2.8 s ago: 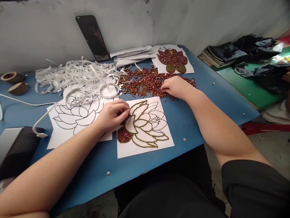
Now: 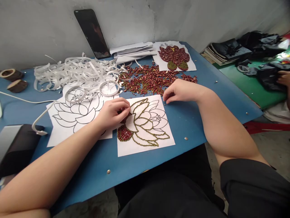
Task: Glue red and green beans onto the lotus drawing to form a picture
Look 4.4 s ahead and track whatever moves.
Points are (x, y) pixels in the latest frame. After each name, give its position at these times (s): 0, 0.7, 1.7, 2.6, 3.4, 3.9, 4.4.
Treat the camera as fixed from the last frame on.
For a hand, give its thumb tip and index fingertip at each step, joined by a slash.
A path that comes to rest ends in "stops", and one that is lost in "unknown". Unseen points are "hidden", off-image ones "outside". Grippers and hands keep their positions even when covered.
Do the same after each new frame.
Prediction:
small green bean: hidden (164, 94) (148, 101) (149, 101) hidden hidden hidden
small green bean: hidden hidden hidden hidden hidden (163, 105) (151, 101)
right hand: (164, 103)/(165, 104) (164, 94)/(164, 95) (150, 101)/(149, 104) (150, 102)/(149, 105) (165, 105)/(165, 106) (165, 105)/(165, 107) (152, 100)/(153, 103)

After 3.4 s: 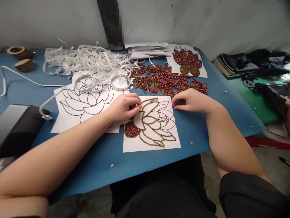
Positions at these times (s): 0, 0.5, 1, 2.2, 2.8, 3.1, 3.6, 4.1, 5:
small green bean: hidden (172, 107) (162, 100) hidden hidden hidden hidden hidden hidden
small green bean: hidden hidden hidden hidden hidden hidden (174, 95) (163, 101) (161, 101)
right hand: (176, 107)/(174, 108) (175, 107)/(175, 109) (163, 100)/(163, 103) (174, 95)/(171, 98) (177, 102)/(176, 104) (175, 101)/(175, 104) (176, 95)/(175, 99) (164, 99)/(163, 103) (162, 100)/(161, 104)

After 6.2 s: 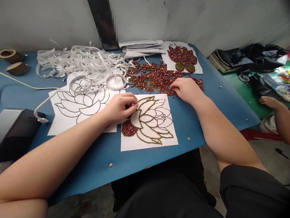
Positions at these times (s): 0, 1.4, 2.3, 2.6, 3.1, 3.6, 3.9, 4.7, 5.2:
small green bean: hidden (170, 93) (160, 97) (159, 99) (159, 99) hidden hidden hidden hidden
right hand: (173, 88)/(168, 90) (171, 93)/(169, 94) (162, 97)/(161, 99) (161, 99)/(160, 101) (161, 99)/(160, 102) (172, 97)/(172, 99) (170, 101)/(170, 102) (172, 100)/(172, 101) (170, 100)/(169, 102)

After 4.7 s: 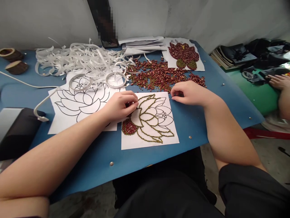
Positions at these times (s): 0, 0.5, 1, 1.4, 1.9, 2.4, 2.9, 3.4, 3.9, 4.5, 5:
small green bean: (172, 97) (170, 98) (163, 96) (161, 96) (161, 96) (161, 96) (161, 96) (161, 96) hidden hidden hidden
right hand: (173, 98)/(173, 99) (171, 98)/(170, 101) (164, 96)/(163, 98) (163, 96)/(162, 98) (162, 96)/(161, 99) (162, 95)/(161, 98) (162, 96)/(161, 99) (162, 96)/(161, 99) (177, 81)/(173, 82) (170, 86)/(166, 87) (169, 86)/(164, 88)

